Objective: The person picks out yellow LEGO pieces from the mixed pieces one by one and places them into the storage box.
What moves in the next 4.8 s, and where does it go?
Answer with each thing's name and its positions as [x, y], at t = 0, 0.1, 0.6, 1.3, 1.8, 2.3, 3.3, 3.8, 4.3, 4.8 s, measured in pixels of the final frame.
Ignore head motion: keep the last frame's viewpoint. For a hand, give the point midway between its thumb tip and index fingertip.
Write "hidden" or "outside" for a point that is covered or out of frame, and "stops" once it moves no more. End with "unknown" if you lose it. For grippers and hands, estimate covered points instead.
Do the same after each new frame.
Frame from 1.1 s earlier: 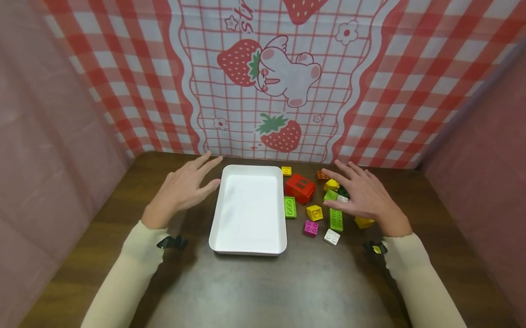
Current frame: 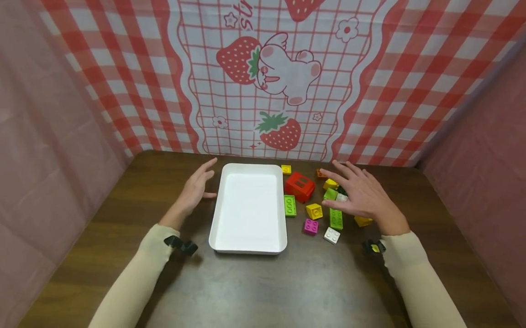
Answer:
left hand: [221, 164] [223, 167] [228, 177] [230, 182] stops

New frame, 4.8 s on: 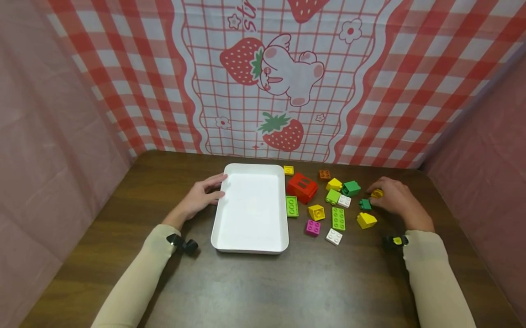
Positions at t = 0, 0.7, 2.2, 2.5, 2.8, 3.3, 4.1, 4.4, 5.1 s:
small yellow square LEGO brick: [377, 193] [377, 194] [380, 186] [378, 186] [379, 184] [378, 182] [368, 178] [361, 177] [353, 174]
right hand: [373, 197] [374, 199] [375, 189] [374, 190] [375, 187] [374, 185] [362, 183] [357, 182] [348, 180]

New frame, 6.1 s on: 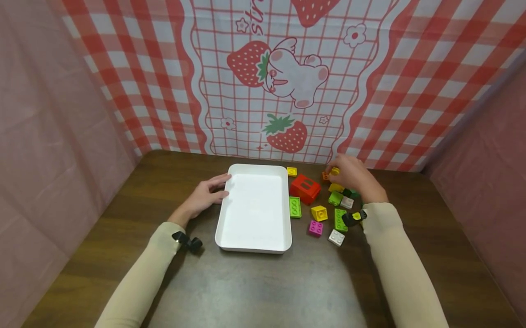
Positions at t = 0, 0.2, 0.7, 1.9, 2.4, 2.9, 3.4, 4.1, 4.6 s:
small yellow square LEGO brick: [334, 170] [331, 170] [318, 169] [286, 164] [277, 166] [273, 166] [272, 171] [268, 180] [267, 183]
right hand: [330, 177] [326, 175] [315, 176] [283, 170] [274, 172] [271, 172] [270, 177] [268, 185] [268, 189]

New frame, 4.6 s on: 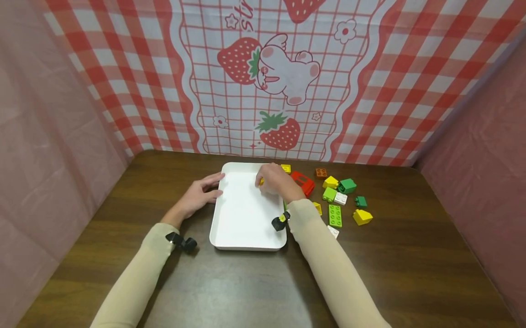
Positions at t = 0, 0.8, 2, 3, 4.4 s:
right hand: [263, 187] [263, 190] [261, 189] [262, 182] [280, 163]

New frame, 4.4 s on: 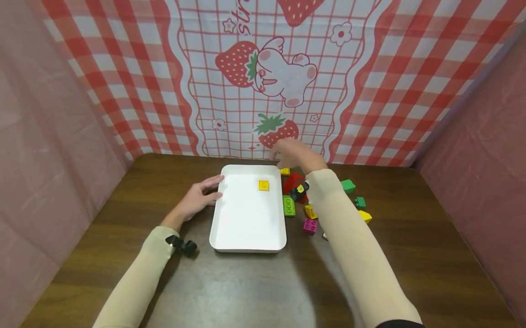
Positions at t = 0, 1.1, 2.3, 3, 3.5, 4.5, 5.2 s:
right hand: [279, 165] [285, 163] [285, 170] [285, 174] [286, 175] stops

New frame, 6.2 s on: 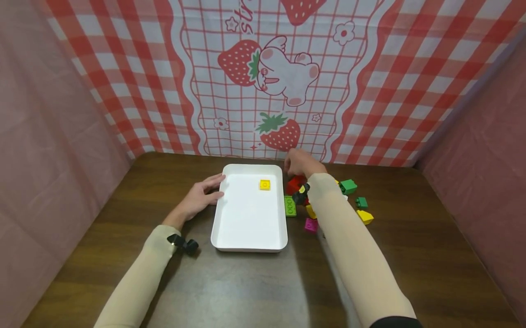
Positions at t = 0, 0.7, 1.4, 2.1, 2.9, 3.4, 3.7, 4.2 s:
small yellow square LEGO brick: hidden hidden [288, 160] [284, 161] [279, 163] [272, 164] [270, 165] [265, 166]
right hand: [291, 173] [295, 166] [291, 167] [286, 168] [278, 172] [273, 173] [271, 174] [266, 175]

